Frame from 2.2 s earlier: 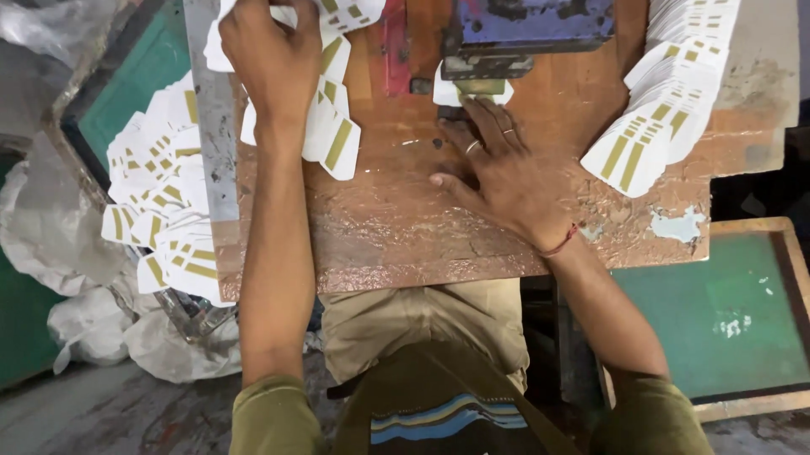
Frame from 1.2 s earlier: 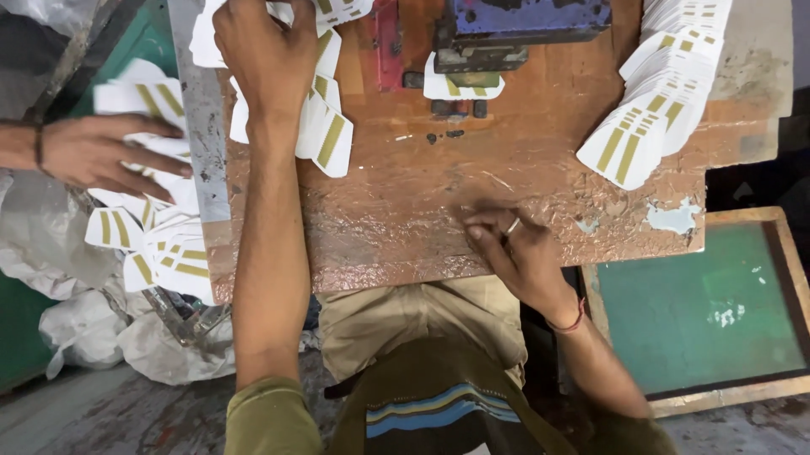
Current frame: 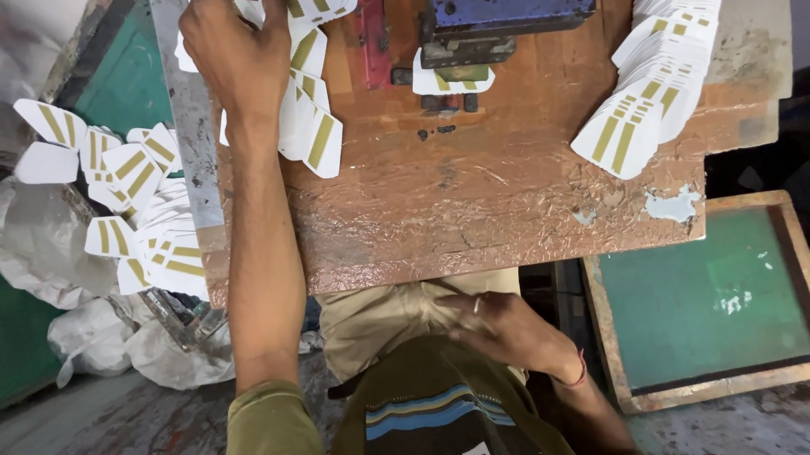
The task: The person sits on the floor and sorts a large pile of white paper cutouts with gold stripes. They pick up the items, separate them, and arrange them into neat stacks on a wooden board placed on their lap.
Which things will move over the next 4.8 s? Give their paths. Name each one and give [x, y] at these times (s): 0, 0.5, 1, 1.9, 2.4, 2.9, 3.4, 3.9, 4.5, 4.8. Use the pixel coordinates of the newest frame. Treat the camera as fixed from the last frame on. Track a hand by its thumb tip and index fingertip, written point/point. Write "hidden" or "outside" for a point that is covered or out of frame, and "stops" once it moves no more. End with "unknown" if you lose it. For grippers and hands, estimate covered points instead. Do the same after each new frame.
white cutout with gold stripes: [453, 78] [453, 78] [453, 78] [391, 15] hidden hidden hidden hidden hidden hidden
white cutout with gold stripes: [615, 143] [613, 134] [589, 141] [483, 62] [452, 77] [452, 77] [452, 77] outside hidden hidden
white cutout with gold stripes: hidden hidden hidden [607, 143] [607, 143] [557, 139] [497, 142] [450, 70] [522, 90] [522, 90]
white cutout with gold stripes: hidden hidden hidden hidden hidden [605, 143] [605, 143] [605, 143] [579, 166] [504, 164]
left hand: outside outside outside [359, 22]/[366, 23] outside/[274, 18] unknown
right hand: [455, 334]/[446, 306] [593, 186]/[610, 158] [576, 182]/[579, 178] [447, 150]/[464, 76] [492, 188]/[498, 142] [578, 178]/[577, 165] [461, 237]/[478, 171] [413, 165]/[420, 108] [552, 194]/[561, 176] [493, 214]/[502, 190]

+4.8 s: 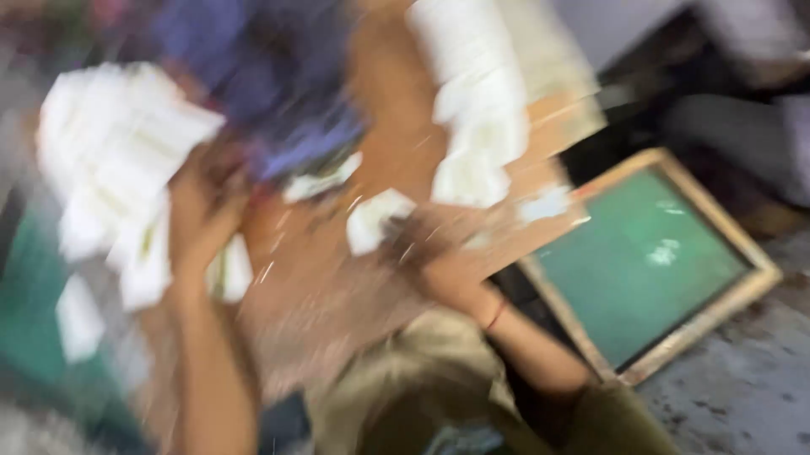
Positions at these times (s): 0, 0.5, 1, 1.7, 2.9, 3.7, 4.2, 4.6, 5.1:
white cutout with gold stripes: [323, 181] [268, 198] [127, 180] [131, 176] hidden hidden hidden hidden hidden
white cutout with gold stripes: [378, 220] [348, 175] [294, 184] [297, 182] [122, 186] hidden hidden hidden hidden
white cutout with gold stripes: hidden [432, 193] [432, 193] [369, 235] [278, 197] [278, 197] [194, 160] [134, 179] [130, 192]
white cutout with gold stripes: hidden hidden hidden [434, 185] [434, 185] [331, 242] [291, 178] [266, 208] [266, 208]
white cutout with gold stripes: hidden hidden hidden hidden [431, 159] [431, 159] [431, 159] [431, 159] [429, 183]
left hand: [233, 185]/[219, 142] [252, 183]/[247, 161] [112, 175]/[103, 168] [78, 185]/[57, 197] [89, 176]/[90, 189] [206, 189]/[185, 160] [175, 176]/[171, 164] [92, 179]/[92, 189] [69, 192]/[64, 210]
right hand: [395, 262]/[393, 238] [350, 273]/[343, 203] [305, 286]/[285, 225] [396, 249]/[394, 233] [339, 280]/[320, 236] [353, 296]/[344, 260] [312, 251]/[301, 196] [326, 276]/[303, 227] [459, 186]/[455, 166]

